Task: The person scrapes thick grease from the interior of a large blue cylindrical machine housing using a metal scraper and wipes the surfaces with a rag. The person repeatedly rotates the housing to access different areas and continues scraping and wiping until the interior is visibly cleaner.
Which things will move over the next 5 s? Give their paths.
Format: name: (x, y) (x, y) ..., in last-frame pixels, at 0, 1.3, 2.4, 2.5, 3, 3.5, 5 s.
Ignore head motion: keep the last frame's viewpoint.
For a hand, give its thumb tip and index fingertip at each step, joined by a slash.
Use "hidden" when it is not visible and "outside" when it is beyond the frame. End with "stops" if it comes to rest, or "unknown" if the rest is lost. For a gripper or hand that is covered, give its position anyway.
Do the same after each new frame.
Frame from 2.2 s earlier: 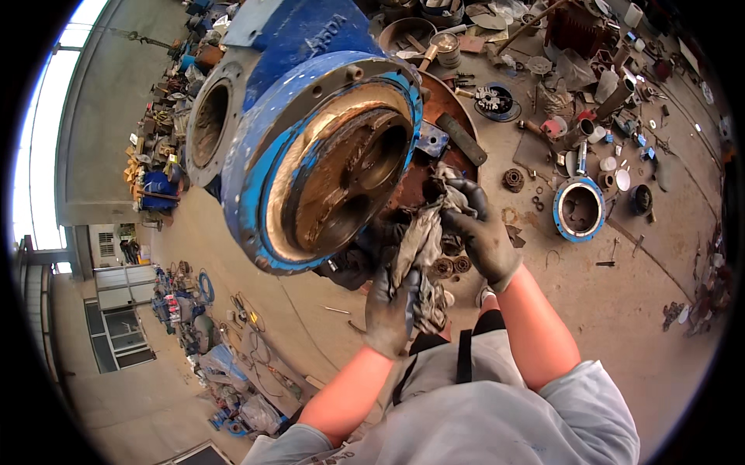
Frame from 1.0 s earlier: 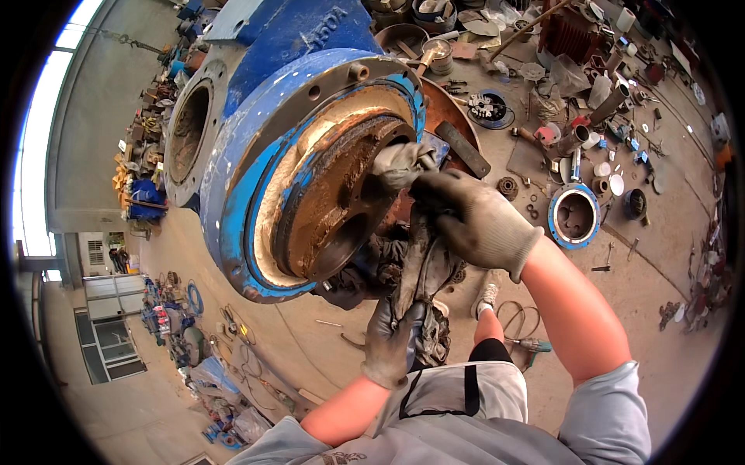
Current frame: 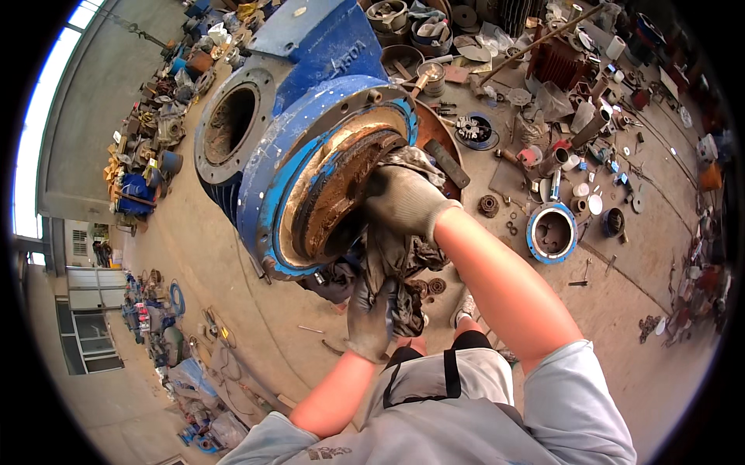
dirty grey cloth rag: (393, 246) (394, 222) (386, 244) (385, 236) (389, 232) (391, 247) (390, 238)
left hand: (391, 284)/(386, 262) (384, 267)/(374, 248) (389, 280)/(380, 264) (381, 279)/(370, 262) (380, 284)/(371, 264) (383, 282)/(381, 261) (398, 283)/(396, 265)
right hand: (369, 199)/(367, 183) (379, 172)/(365, 166) (368, 191)/(357, 177) (360, 188)/(342, 180) (402, 183)/(385, 170) (380, 186)/(375, 161) (369, 165)/(351, 172)

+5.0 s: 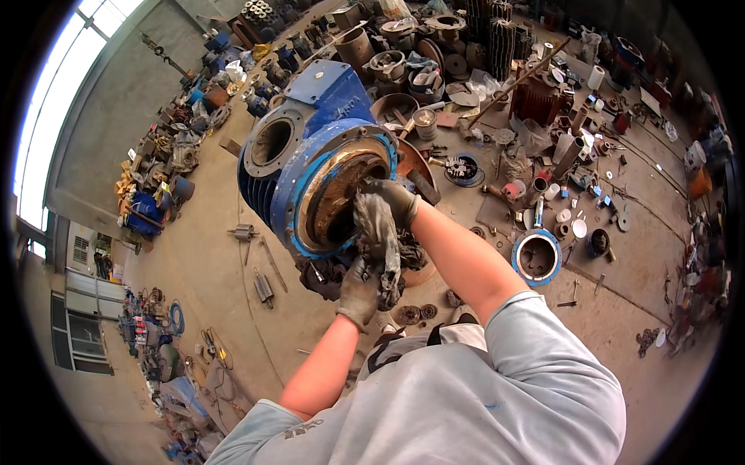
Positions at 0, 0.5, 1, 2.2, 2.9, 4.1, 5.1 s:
dirty grey cloth rag: (377, 235) (388, 238) (385, 233) (398, 274) (403, 279) (375, 194) (372, 189)
left hand: (382, 267)/(381, 255) (379, 270)/(376, 260) (367, 267)/(363, 255) (363, 253)/(384, 237) (393, 281)/(396, 262) (289, 245)/(309, 216) (304, 241)/(329, 216)
right hand: (364, 183)/(350, 187) (394, 198)/(382, 186) (395, 193)/(377, 192) (417, 286)/(410, 269) (422, 278)/(421, 259) (374, 217)/(378, 200) (358, 212)/(366, 200)

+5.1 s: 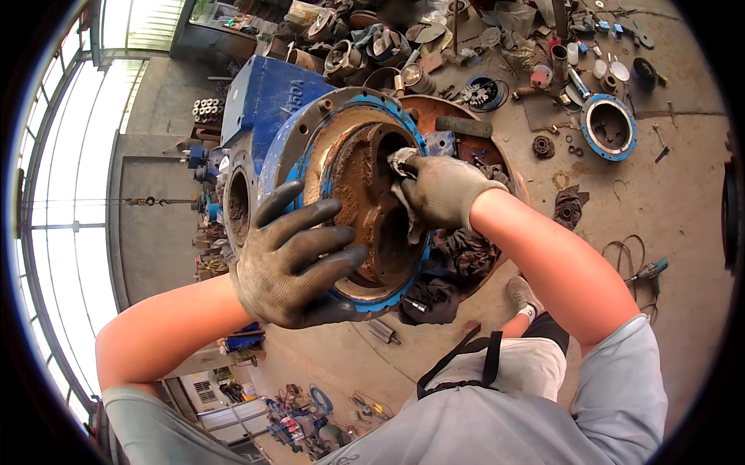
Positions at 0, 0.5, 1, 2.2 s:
dirty grey cloth rag: (404, 174) (400, 139) (420, 177) (442, 163)
left hand: (354, 308)/(360, 255) (359, 307)/(361, 259) (364, 291)/(362, 252) (359, 290)/(348, 259)
right hand: (406, 214)/(407, 192) (405, 176)/(402, 150) (411, 198)/(415, 189) (432, 173)/(434, 148)

